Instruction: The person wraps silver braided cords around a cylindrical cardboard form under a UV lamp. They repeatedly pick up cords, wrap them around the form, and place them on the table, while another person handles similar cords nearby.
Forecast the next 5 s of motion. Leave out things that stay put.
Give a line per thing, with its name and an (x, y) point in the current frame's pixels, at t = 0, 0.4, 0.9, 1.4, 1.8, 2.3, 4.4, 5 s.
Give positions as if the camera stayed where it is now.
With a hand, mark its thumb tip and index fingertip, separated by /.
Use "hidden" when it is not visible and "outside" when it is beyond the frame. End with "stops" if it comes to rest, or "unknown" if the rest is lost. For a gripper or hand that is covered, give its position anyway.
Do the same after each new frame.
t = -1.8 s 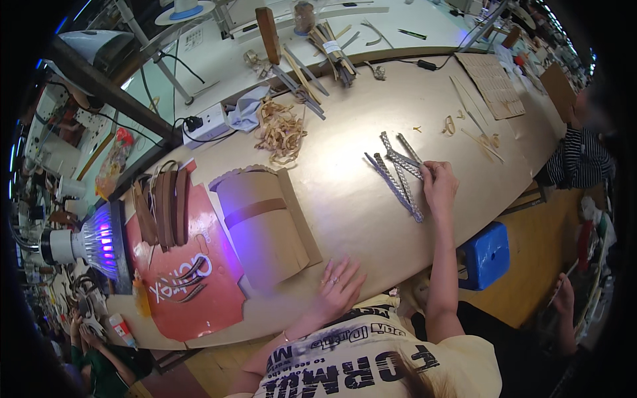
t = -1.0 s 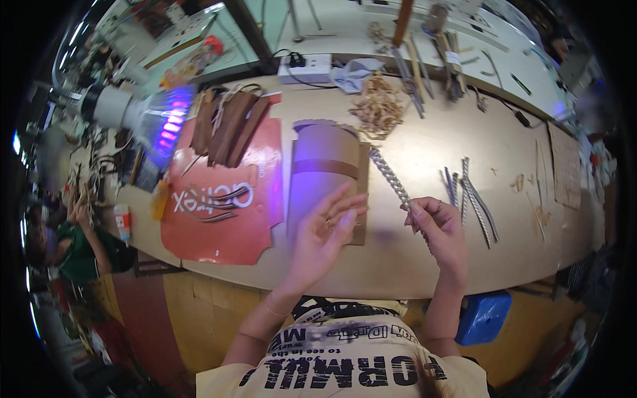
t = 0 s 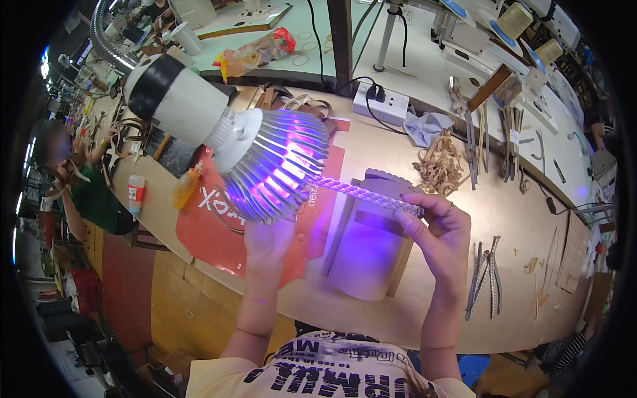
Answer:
silver braided cord: (360, 194) (355, 195) (352, 205) (358, 209) (410, 269) (374, 218) (378, 222) (368, 218)
left hand: (254, 182)/(266, 165) (239, 189)/(262, 171) (234, 190)/(259, 168) (263, 204)/(275, 177) (391, 266)/(394, 260) (342, 220)/(344, 212) (366, 222)/(364, 204) (352, 217)/(350, 197)
right hand: (400, 218)/(402, 198) (399, 218)/(404, 203) (402, 227)/(404, 220) (422, 230)/(424, 224) (446, 277)/(460, 240) (390, 226)/(388, 220) (394, 227)/(396, 221) (377, 214)/(379, 208)

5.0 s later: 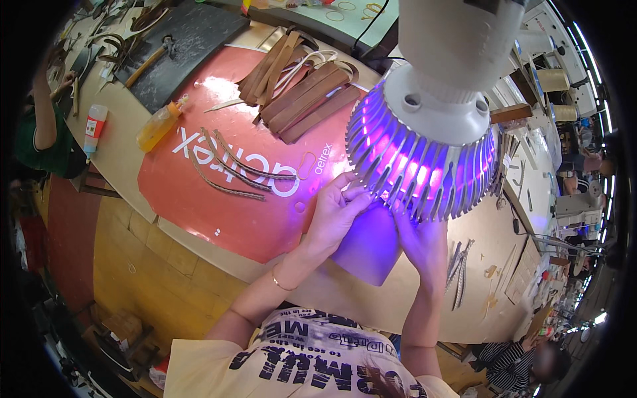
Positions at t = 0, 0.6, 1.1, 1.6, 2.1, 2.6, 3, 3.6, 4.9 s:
silver braided cord: (386, 202) hidden hidden hidden hidden hidden hidden (399, 208) (396, 218)
left hand: (370, 197)/(368, 174) (367, 195)/(367, 175) (365, 187)/(365, 164) (368, 189)/(365, 168) (372, 181)/(369, 170) (372, 184)/(371, 168) (368, 200)/(371, 176) (361, 220)/(380, 198) (351, 230)/(371, 204)
right hand: (400, 200)/(400, 195) (399, 202)/(402, 192) (395, 198)/(406, 189) (396, 202)/(411, 181) (402, 206)/(421, 183) (400, 202)/(419, 186) (402, 204)/(417, 187) (418, 215)/(424, 220) (391, 209)/(399, 221)

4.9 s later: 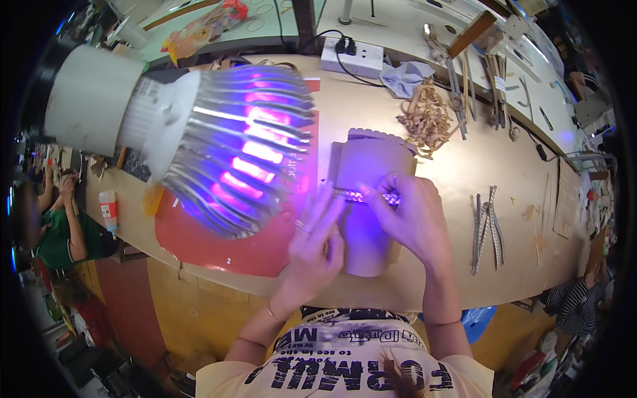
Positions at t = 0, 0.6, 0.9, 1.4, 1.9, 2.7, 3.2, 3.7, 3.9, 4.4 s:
silver braided cord: (376, 198) (380, 201) (380, 202) (377, 204) (378, 206) (369, 208) (363, 210) (370, 204) (380, 196) (235, 173)
brown leather strip: (373, 194) (373, 194) (373, 194) (373, 194) (373, 194) (373, 194) (373, 194) (375, 200) (381, 193) (236, 175)
left hand: (334, 226)/(341, 195) (356, 238)/(364, 199) (353, 235)/(365, 198) (352, 242)/(372, 205) (353, 246)/(376, 201) (345, 244)/(382, 207) (344, 246)/(380, 206) (355, 232)/(382, 197) (358, 212)/(361, 185) (219, 185)/(223, 168)
right hand: (366, 191)/(385, 199) (394, 202)/(408, 209) (396, 201)/(404, 209) (395, 200)/(400, 209) (395, 203)/(399, 212) (406, 214)/(411, 218) (395, 208)/(394, 215) (396, 203)/(412, 220) (421, 192)/(419, 210) (491, 235)/(493, 246)

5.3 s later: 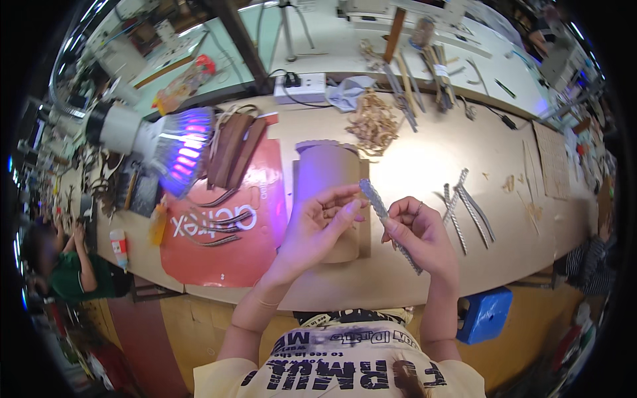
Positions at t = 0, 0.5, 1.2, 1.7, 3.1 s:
silver braided cord: (389, 225) (324, 183) (313, 179) (330, 167) (231, 191)
left hand: (355, 205)/(360, 190) (291, 180)/(297, 172) (286, 183)/(280, 159) (274, 167)/(276, 149) (213, 199)/(205, 176)
right hand: (389, 218)/(390, 216) (331, 194)/(335, 188) (332, 188)/(319, 174) (308, 165)/(319, 161) (297, 154)/(309, 129)

